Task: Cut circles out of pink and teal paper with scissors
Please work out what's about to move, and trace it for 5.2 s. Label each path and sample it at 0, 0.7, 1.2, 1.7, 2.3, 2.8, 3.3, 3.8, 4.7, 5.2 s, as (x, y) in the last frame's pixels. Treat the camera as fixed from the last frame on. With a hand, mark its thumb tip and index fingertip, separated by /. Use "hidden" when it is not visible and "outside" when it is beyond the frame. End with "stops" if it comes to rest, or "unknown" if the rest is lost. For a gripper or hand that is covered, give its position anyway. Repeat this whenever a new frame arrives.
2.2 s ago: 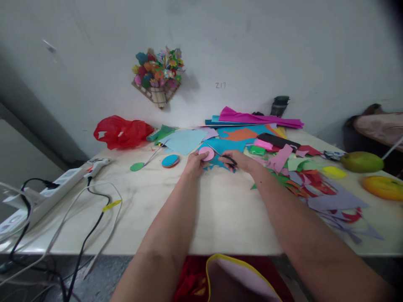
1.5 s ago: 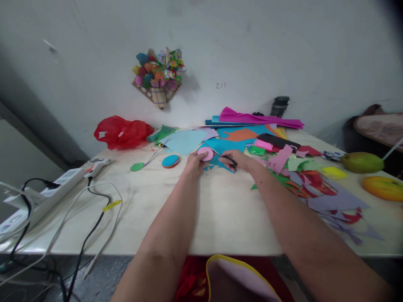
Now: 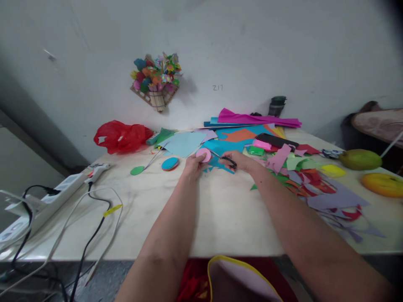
black-handled scissors: (222, 158) (223, 158) (223, 158) (222, 159) (222, 158) (224, 151) (222, 150) (222, 148) (223, 158) (222, 158)
pink paper circle: (203, 155) (204, 156) (206, 156) (205, 156) (205, 156) (210, 159) (212, 161) (212, 158) (207, 155) (207, 156)
left hand: (208, 153)/(206, 152) (208, 154)/(206, 152) (210, 155)/(208, 153) (209, 155)/(207, 154) (209, 155)/(207, 153) (215, 158)/(213, 159) (218, 160)/(216, 160) (216, 156)/(214, 157) (211, 154)/(208, 154) (210, 154)/(207, 153)
right hand: (217, 163)/(223, 163) (217, 161)/(225, 163) (216, 161)/(225, 164) (216, 164)/(222, 163) (216, 164)/(221, 162) (216, 159)/(221, 154) (214, 156)/(218, 149) (214, 154)/(219, 148) (214, 160)/(223, 164) (215, 160)/(221, 165)

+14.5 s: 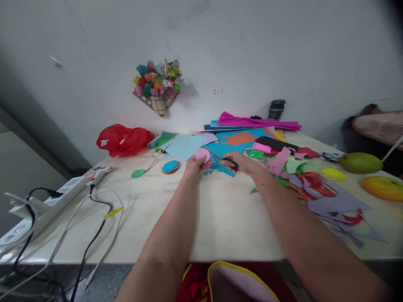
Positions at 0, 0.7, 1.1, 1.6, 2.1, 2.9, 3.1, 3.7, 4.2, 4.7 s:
black-handled scissors: (224, 159) (226, 158) (224, 163) (223, 162) (224, 163) (224, 163) (222, 167) (221, 172) stops
pink paper circle: (203, 155) (207, 159) (208, 161) (208, 162) (208, 162) (205, 158) (204, 159) (207, 159) stops
left hand: (208, 155)/(206, 154) (212, 156)/(211, 160) (214, 159)/(214, 160) (214, 159)/(213, 160) (214, 160)/(213, 160) (211, 155)/(210, 157) (210, 153)/(210, 158) stops
right hand: (217, 164)/(225, 164) (219, 162)/(225, 164) (216, 167)/(220, 166) (217, 166)/(221, 167) (218, 166)/(222, 167) (221, 167)/(225, 163) (222, 169)/(224, 166) (213, 159)/(214, 161) stops

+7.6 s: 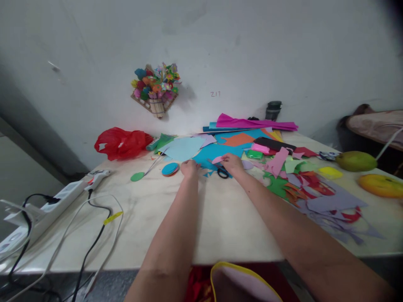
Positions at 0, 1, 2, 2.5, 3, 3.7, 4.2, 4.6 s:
pink paper circle: (218, 159) (219, 158) (228, 153) (222, 146) (228, 140) (225, 145) (237, 137) (231, 144)
teal paper sheet: (214, 152) (213, 152) (196, 152) (199, 154) (204, 156) (210, 159) (209, 152) (207, 156)
left hand: (195, 161)/(192, 157) (209, 154)/(207, 157) (179, 149)/(182, 146) (182, 149)/(187, 145) unknown
right hand: (221, 162)/(219, 160) (224, 165)/(221, 157) (229, 159)/(230, 151) (226, 158)/(220, 145) (234, 151)/(227, 139) (233, 153)/(223, 141) (241, 147)/(239, 138) (234, 144)/(236, 141)

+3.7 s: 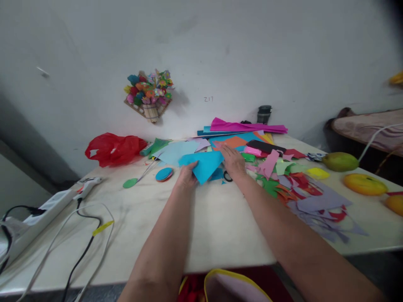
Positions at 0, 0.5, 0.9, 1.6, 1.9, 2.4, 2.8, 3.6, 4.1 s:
pink paper circle: (218, 148) (230, 140) (224, 148) (208, 163) stops
teal paper sheet: (203, 164) (201, 156) (200, 160) (187, 158) (187, 158) (193, 160) stops
left hand: (198, 159)/(197, 156) (195, 163)/(193, 156) (197, 159)/(193, 155) (192, 155)/(195, 154) (192, 155)/(195, 154) (198, 156)/(204, 161) (200, 160)/(205, 162) stops
right hand: (227, 156)/(216, 145) (234, 151)/(231, 142) (227, 147)/(229, 145) (209, 159)/(213, 159) (207, 161)/(211, 161) (206, 158)/(212, 160) (207, 159)/(212, 161) (208, 159)/(213, 159) (210, 156)/(212, 162)

